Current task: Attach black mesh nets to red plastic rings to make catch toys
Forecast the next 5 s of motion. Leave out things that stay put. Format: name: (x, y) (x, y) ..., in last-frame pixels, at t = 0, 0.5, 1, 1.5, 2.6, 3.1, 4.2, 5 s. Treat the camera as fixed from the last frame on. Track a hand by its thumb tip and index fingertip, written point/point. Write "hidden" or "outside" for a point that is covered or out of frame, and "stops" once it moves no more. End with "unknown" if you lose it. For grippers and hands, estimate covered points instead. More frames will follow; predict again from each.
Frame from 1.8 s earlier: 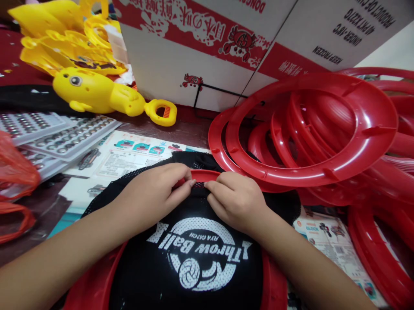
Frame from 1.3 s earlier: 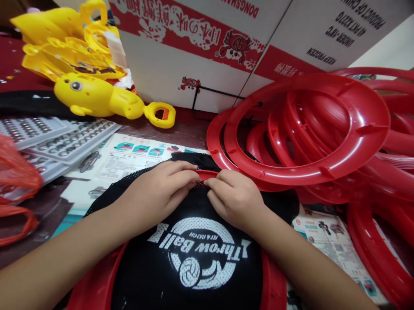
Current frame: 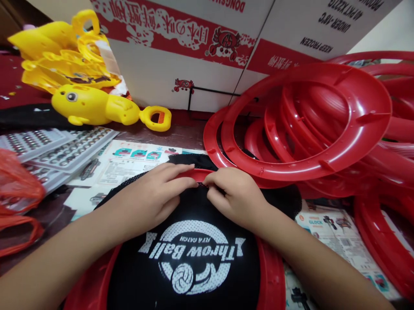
red plastic ring: (184, 267) (184, 269) (185, 269) (174, 272) (163, 271) (165, 271) (172, 278) (175, 279)
black mesh net with Throw Ball logo: (190, 251) (190, 251) (191, 251) (179, 256) (167, 259) (168, 259) (174, 258) (169, 259)
left hand: (176, 188)/(195, 184) (176, 187)/(198, 182) (180, 187)/(199, 183) (164, 188)/(187, 186) (181, 181)/(190, 181) (182, 186)/(182, 191) (180, 185)/(192, 187) (159, 187)/(167, 169)
right hand: (211, 184)/(205, 187) (213, 181)/(207, 184) (216, 183)/(207, 184) (206, 196)/(205, 191) (197, 190)/(188, 190) (200, 191)/(191, 192) (200, 186)/(196, 191) (194, 207)/(200, 209)

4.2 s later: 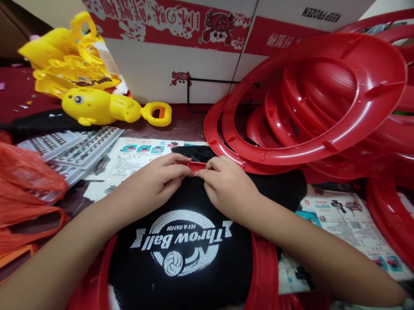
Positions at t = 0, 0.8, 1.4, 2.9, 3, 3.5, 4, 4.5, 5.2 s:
red plastic ring: (181, 255) (185, 257) (181, 257) (179, 254) (179, 254) (181, 252) (179, 250) (178, 249) (172, 242)
black mesh net with Throw Ball logo: (182, 239) (178, 240) (175, 242) (172, 235) (171, 235) (174, 234) (172, 232) (172, 231) (168, 230)
left hand: (183, 174)/(196, 176) (164, 176)/(171, 161) (180, 166)/(183, 170) (181, 167)/(178, 171) (182, 165)/(179, 171) (182, 166)/(178, 172) (181, 174)/(196, 169) (183, 172)/(200, 169) (172, 167)/(175, 151)
right hand: (203, 175)/(199, 180) (198, 194)/(205, 196) (196, 192)/(189, 183) (199, 182)/(187, 173) (199, 182)/(187, 172) (198, 181)/(189, 172) (205, 167)/(194, 151) (205, 166)/(195, 150) (196, 182)/(205, 185)

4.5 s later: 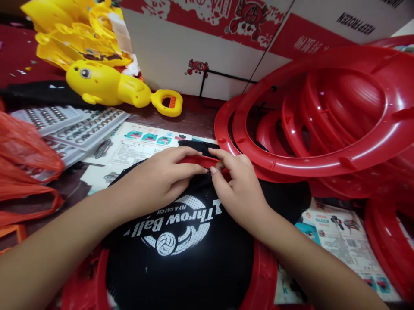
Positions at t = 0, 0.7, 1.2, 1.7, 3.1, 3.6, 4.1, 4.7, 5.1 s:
red plastic ring: (180, 251) (174, 243) (179, 231) (183, 227) (189, 256) (186, 252) (187, 248) stops
black mesh net with Throw Ball logo: (175, 232) (170, 230) (175, 219) (178, 217) (184, 236) (184, 233) (184, 231) (186, 231) (188, 232)
left hand: (193, 171)/(209, 169) (180, 163)/(184, 146) (171, 158)/(173, 143) (175, 152)/(179, 142) (188, 163)/(181, 171) (189, 176)/(182, 175) (189, 169)/(184, 174) (190, 168)/(188, 173) (191, 169)/(196, 164)
right hand: (215, 166)/(207, 148) (205, 182)/(213, 187) (209, 178)/(213, 186) (202, 173)/(203, 162) (206, 180)/(189, 174) (209, 177)/(195, 173) (207, 175)/(198, 174) (210, 175)/(202, 176) (220, 167)/(212, 162)

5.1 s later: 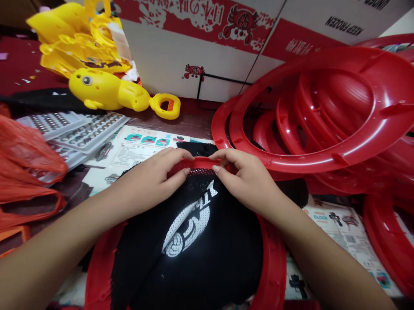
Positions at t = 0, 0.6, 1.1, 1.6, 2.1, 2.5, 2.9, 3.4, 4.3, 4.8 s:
red plastic ring: (188, 243) (187, 242) (173, 241) (163, 249) (164, 251) (165, 253) (166, 253) stops
black mesh net with Throw Ball logo: (187, 229) (187, 230) (170, 230) (165, 238) (165, 239) (167, 235) (169, 233) (171, 236) stops
left hand: (189, 168)/(194, 163) (192, 170)/(198, 163) (178, 170)/(172, 178) (167, 175)/(172, 153) (182, 173)/(180, 175) (182, 164)/(175, 169) (184, 162)/(175, 168) (179, 163)/(175, 169) (182, 167)/(202, 165) (181, 173)/(201, 170)
right hand: (217, 166)/(209, 161) (219, 166)/(207, 162) (203, 215)/(221, 216) (208, 205)/(217, 211) (204, 188)/(181, 191) (207, 185)/(183, 185) (203, 185)/(191, 185) (212, 181)/(197, 183) (218, 172)/(204, 171) (212, 189)/(197, 187)

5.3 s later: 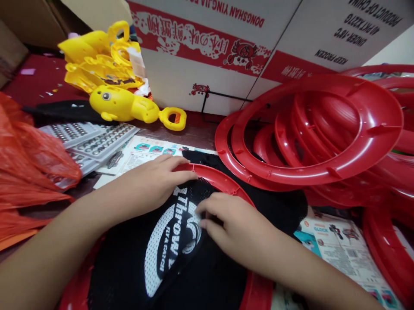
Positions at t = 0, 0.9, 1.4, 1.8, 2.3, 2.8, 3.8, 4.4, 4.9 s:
red plastic ring: (169, 257) (173, 260) (176, 262) (176, 263) (176, 259) (178, 261) (178, 250) (178, 255) (177, 257)
black mesh net with Throw Ball logo: (173, 241) (177, 249) (179, 249) (179, 252) (181, 250) (182, 251) (178, 248) (179, 251) (180, 252)
left hand: (173, 178)/(197, 177) (192, 177)/(184, 182) (192, 173)/(186, 179) (193, 176)/(189, 178) (193, 179)/(209, 176) (192, 182)/(210, 179) (173, 177)/(178, 164) (192, 173)/(188, 179) (190, 174)/(186, 179)
right hand: (204, 217)/(195, 219) (205, 193)/(195, 190) (209, 186)/(203, 184) (212, 186)/(206, 185) (220, 176)/(209, 170) (218, 179)/(208, 172) (217, 185)/(213, 179) (210, 188)/(201, 185) (209, 187)/(200, 183)

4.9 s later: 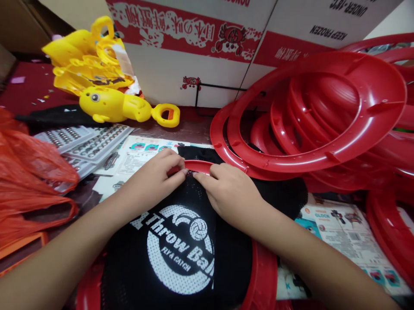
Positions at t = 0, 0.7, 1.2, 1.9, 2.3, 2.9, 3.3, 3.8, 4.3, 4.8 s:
red plastic ring: (177, 250) (178, 250) (178, 248) (169, 242) (172, 236) (184, 231) (189, 237) (192, 245) stops
black mesh net with Throw Ball logo: (180, 245) (182, 244) (182, 244) (172, 239) (173, 236) (185, 223) (193, 235) (196, 245) stops
left hand: (186, 169)/(182, 174) (185, 172)/(199, 169) (186, 176)/(204, 172) (174, 168)/(181, 151) (168, 166)/(177, 156) (162, 166)/(167, 152) (187, 161)/(192, 165) (189, 174)/(190, 176) (188, 167)/(186, 172) (186, 167)/(184, 173)
right hand: (206, 181)/(197, 177) (216, 169)/(205, 154) (217, 172)/(207, 164) (208, 206)/(216, 207) (197, 203)/(206, 193) (203, 184)/(202, 168) (205, 176)/(190, 153) (209, 175)/(193, 166) (207, 177)/(198, 165) (211, 172)/(192, 162)

